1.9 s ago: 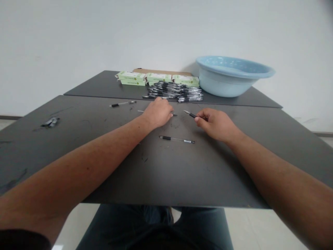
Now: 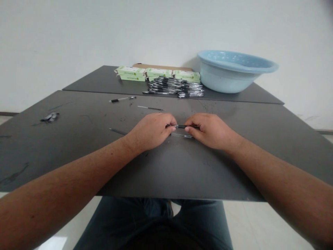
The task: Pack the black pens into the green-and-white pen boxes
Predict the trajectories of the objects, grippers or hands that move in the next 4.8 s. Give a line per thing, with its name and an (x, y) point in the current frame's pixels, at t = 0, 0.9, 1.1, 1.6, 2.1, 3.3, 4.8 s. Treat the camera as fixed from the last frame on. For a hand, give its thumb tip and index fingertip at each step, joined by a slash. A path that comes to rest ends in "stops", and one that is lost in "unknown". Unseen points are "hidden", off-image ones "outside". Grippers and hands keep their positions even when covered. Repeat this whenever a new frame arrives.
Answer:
black pen with clear barrel: (187, 127) (194, 88) (185, 82) hidden hidden hidden hidden
left hand: (173, 127)/(174, 127) (166, 119)/(169, 116) (169, 122)/(170, 123) (174, 130)/(172, 132) (196, 175)/(188, 172) (168, 127)/(162, 129) (139, 105)/(145, 101)
right hand: (187, 128)/(184, 129) (196, 90)/(194, 89) (188, 83)/(186, 83) (176, 77)/(174, 77) (189, 115)/(184, 113) (182, 132)/(183, 133) (183, 131)/(182, 132)

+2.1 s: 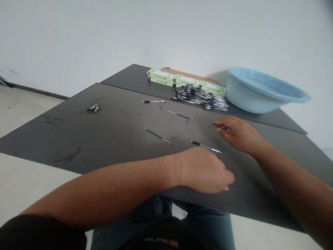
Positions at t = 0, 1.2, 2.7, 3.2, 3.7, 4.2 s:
thin black ink refill: (180, 115) (180, 115) (180, 115) (180, 124) (185, 126) (185, 123)
left hand: (226, 187)/(217, 182) (199, 136)/(192, 137) (168, 109)/(173, 105) (172, 120)/(174, 121) (178, 123)/(178, 124) (180, 123)/(183, 123)
right hand: (218, 129)/(212, 125) (207, 142)/(206, 143) stops

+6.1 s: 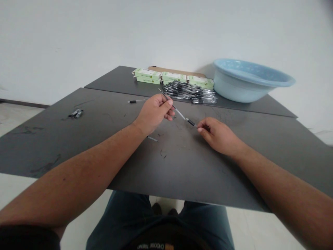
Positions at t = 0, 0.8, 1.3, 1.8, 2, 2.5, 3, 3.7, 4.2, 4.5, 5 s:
black pen with clear barrel: (196, 126) (196, 126) (197, 127) (195, 127) (196, 127) (196, 130) (196, 130) (202, 131) stops
black pen with clear barrel: (138, 101) (138, 101) (138, 101) (138, 101) (138, 101) (138, 101) (145, 102) (174, 114) (160, 95) (164, 100) (172, 108)
thin black ink refill: (173, 106) (174, 106) (173, 106) (182, 117) (184, 119) hidden hidden hidden hidden hidden hidden
thin black ink refill: (151, 138) (151, 138) (151, 138) (151, 138) (151, 138) (151, 138) (151, 138) (151, 138) (151, 138) (145, 134) (156, 143)
left hand: (172, 101)/(171, 104) (173, 101)/(171, 104) (174, 102)/(171, 104) (184, 121)/(183, 117) (184, 124)/(184, 117) (177, 121)/(175, 120) (142, 105)/(144, 101) (167, 113)/(170, 112) (156, 97)/(160, 94) (153, 93)/(157, 89) (153, 93)/(157, 89)
right hand: (199, 129)/(197, 129) (199, 130)/(197, 130) (199, 129)/(198, 129) (199, 130)/(197, 131) (199, 131)/(198, 131) (198, 133)/(197, 133) (200, 132)/(198, 132) (202, 128)/(199, 122) (156, 138)/(156, 133) (157, 136)/(155, 136) (171, 145)/(166, 140)

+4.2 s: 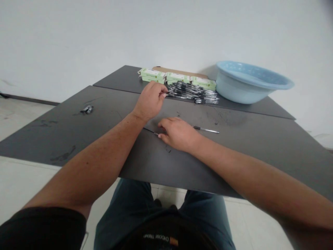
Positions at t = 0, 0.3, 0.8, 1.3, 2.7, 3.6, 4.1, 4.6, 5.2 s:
black pen with clear barrel: (166, 94) (170, 98) (177, 105) (186, 114) (179, 107) (197, 111) (194, 117) (192, 119) (194, 121)
thin black ink refill: (149, 131) (153, 129) (163, 138) (239, 91) (215, 120) (220, 105) hidden hidden hidden
left hand: (162, 96)/(166, 93) (159, 92)/(163, 89) (159, 92)/(163, 88) (187, 119)/(187, 117) (177, 104)/(172, 99) (188, 114)/(188, 116) (188, 116)/(190, 110) (178, 110)/(178, 112) (95, 104)/(83, 101)
right hand: (162, 134)/(161, 129) (162, 132)/(160, 132) (175, 141)/(170, 136) (218, 102)/(217, 99) (198, 119)/(196, 115) (200, 113)/(200, 105) (196, 122)/(196, 123) (196, 124)/(198, 127) (195, 124)/(197, 126)

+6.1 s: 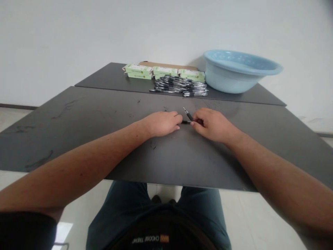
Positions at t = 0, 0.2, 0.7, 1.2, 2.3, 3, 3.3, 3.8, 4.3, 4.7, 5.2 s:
black pen with clear barrel: (191, 119) (192, 120) (192, 124) (192, 124) (190, 121) (190, 121) (191, 120) (190, 125) (198, 124) (197, 126) (195, 123)
small bunch of pen caps: (149, 119) (173, 122) (168, 122) stops
silver cone pen tip: hidden hidden (172, 116) (171, 112) (176, 118) (176, 118) (176, 118) (178, 121) (177, 116) (174, 115) (179, 117)
left hand: (177, 128)/(176, 125) (174, 124)/(177, 122) (168, 118)/(175, 114) (169, 115)/(175, 112) (172, 118)/(179, 117) (172, 118)/(179, 117) (171, 118)/(178, 117) (176, 122)/(182, 122) (175, 117)/(183, 115) (176, 112)/(176, 108) (181, 114)/(176, 112)
right hand: (192, 123)/(194, 124) (194, 125)/(196, 127) (194, 128)/(196, 129) (193, 128)/(195, 129) (195, 122)/(192, 123) (195, 122)/(192, 123) (196, 122)/(193, 123) (190, 128)/(182, 124) (190, 124)/(189, 126) (190, 126)/(189, 127) (186, 122)/(185, 125)

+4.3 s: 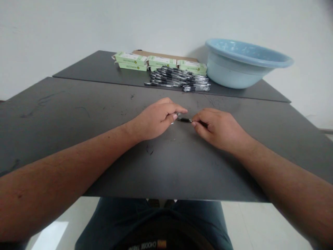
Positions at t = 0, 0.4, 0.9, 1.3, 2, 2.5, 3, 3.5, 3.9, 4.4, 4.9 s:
silver cone pen tip: (178, 115) (175, 113) (181, 116) (182, 120) (183, 119) stops
left hand: (176, 116)/(186, 114) (177, 110)/(177, 106) (184, 113)/(178, 110) (183, 116)/(180, 113) (183, 115)/(180, 113) (184, 114)/(180, 112) (186, 115)/(180, 112) (187, 117)/(180, 113) (185, 118)/(182, 113) (187, 117)/(181, 113) (188, 117)/(181, 112)

